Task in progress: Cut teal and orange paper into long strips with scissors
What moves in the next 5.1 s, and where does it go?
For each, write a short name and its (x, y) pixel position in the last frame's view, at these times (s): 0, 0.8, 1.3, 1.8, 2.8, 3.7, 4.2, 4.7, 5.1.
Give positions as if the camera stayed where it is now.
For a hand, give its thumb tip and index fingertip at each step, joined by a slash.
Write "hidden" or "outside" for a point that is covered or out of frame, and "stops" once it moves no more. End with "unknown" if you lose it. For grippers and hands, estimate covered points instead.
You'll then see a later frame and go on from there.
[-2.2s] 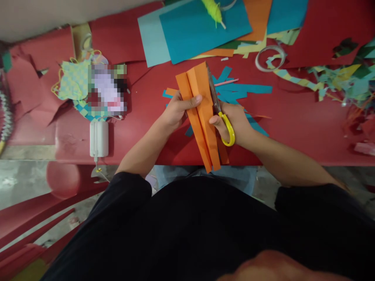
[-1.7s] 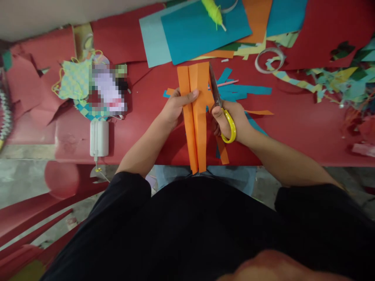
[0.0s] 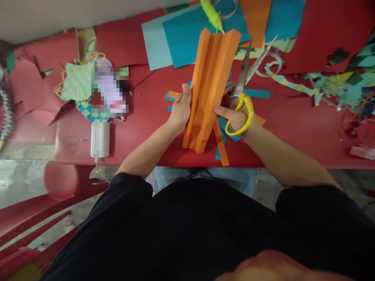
yellow-handled scissors: (241, 90) (248, 82) (229, 104) (212, 122) hidden hidden (215, 119) stops
pleated orange paper sheet: (210, 92) (204, 94) (154, 71) (164, 77) (174, 80) (178, 79) (178, 79) (180, 79) (183, 80)
left hand: (187, 85)/(197, 95) (210, 107)/(209, 96) (155, 64)/(156, 66) (177, 77)/(167, 73) (185, 80)/(177, 77) (190, 85)/(183, 79) (192, 86)/(185, 81) (193, 88)/(185, 81) (199, 94)/(191, 83)
right hand: (214, 107)/(222, 97) (229, 89)/(229, 90) unknown

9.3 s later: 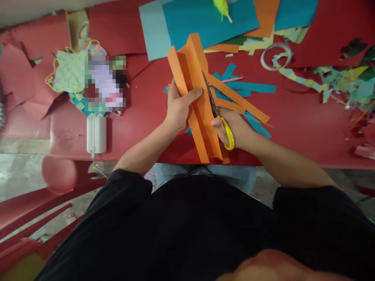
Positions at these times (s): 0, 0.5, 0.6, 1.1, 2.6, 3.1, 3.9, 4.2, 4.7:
yellow-handled scissors: (217, 114) (216, 117) (217, 117) (219, 114) (217, 117) (217, 115) (228, 100) (223, 104) (228, 99)
pleated orange paper sheet: (196, 99) (195, 105) (196, 107) (201, 107) (203, 119) (202, 119) (195, 125) (195, 125) (199, 125)
long orange paper strip: hidden hidden hidden hidden (234, 103) (236, 104) (222, 88) (234, 94) (237, 90)
left hand: (202, 87)/(190, 79) (196, 80)/(189, 74) (199, 82)/(192, 76) (203, 84)/(195, 79) (201, 85)/(194, 76) (199, 81)/(195, 78) (200, 88)/(201, 75) (201, 90)/(200, 69) unknown
right hand: (206, 122)/(201, 122) (214, 132)/(196, 118) (214, 132)/(196, 117) (212, 124)/(206, 121) (211, 127)/(212, 126) (207, 125)/(214, 125) (200, 121)/(213, 109) (197, 124)/(211, 111) (202, 118)/(215, 106)

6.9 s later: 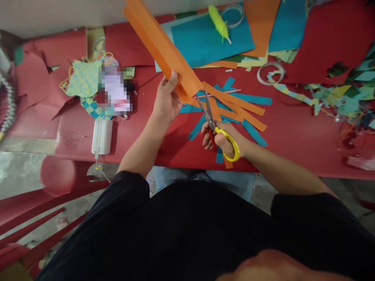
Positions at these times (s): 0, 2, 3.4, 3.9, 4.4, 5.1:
yellow-handled scissors: (213, 126) hidden (221, 116) stops
pleated orange paper sheet: (164, 50) (185, 61) (194, 64) (192, 65) (201, 68) (201, 69)
left hand: (172, 73)/(183, 72) (197, 85)/(198, 84) (203, 93)/(203, 88) (200, 88)/(199, 85) (207, 94)/(206, 90) (208, 95)/(209, 92)

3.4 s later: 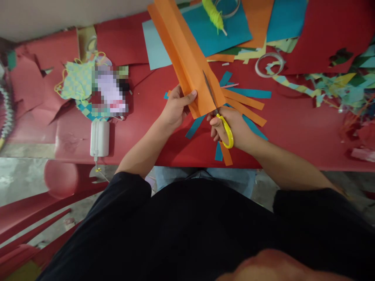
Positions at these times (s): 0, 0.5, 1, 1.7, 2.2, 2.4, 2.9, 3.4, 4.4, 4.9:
pleated orange paper sheet: (186, 59) (185, 61) (194, 63) (194, 65) (196, 73) (194, 74) (192, 71) (191, 71) (186, 80) (185, 77)
left hand: (198, 89)/(198, 84) (194, 84)/(193, 81) (202, 91)/(201, 86) (203, 92)/(204, 88) (206, 89)/(207, 91) (203, 84)/(205, 90) (204, 98)/(204, 94) (209, 103)/(207, 95) (200, 87)/(198, 86) (201, 88)/(199, 86)

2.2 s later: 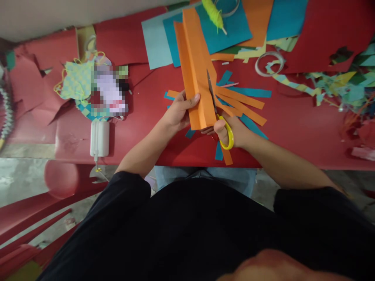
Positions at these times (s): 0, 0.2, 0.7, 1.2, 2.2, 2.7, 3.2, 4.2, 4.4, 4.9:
pleated orange paper sheet: (196, 72) (193, 73) (192, 71) (190, 70) (186, 79) (184, 76) (190, 77) (189, 75) (191, 77) (192, 79)
left hand: (205, 88)/(207, 90) (203, 83)/(205, 89) (204, 97)/(203, 93) (209, 103)/(207, 95) (200, 86)/(198, 86) (201, 87)/(199, 85) (205, 92)/(203, 90) (197, 84)/(196, 88) (201, 87)/(200, 90) (201, 92)/(201, 90)

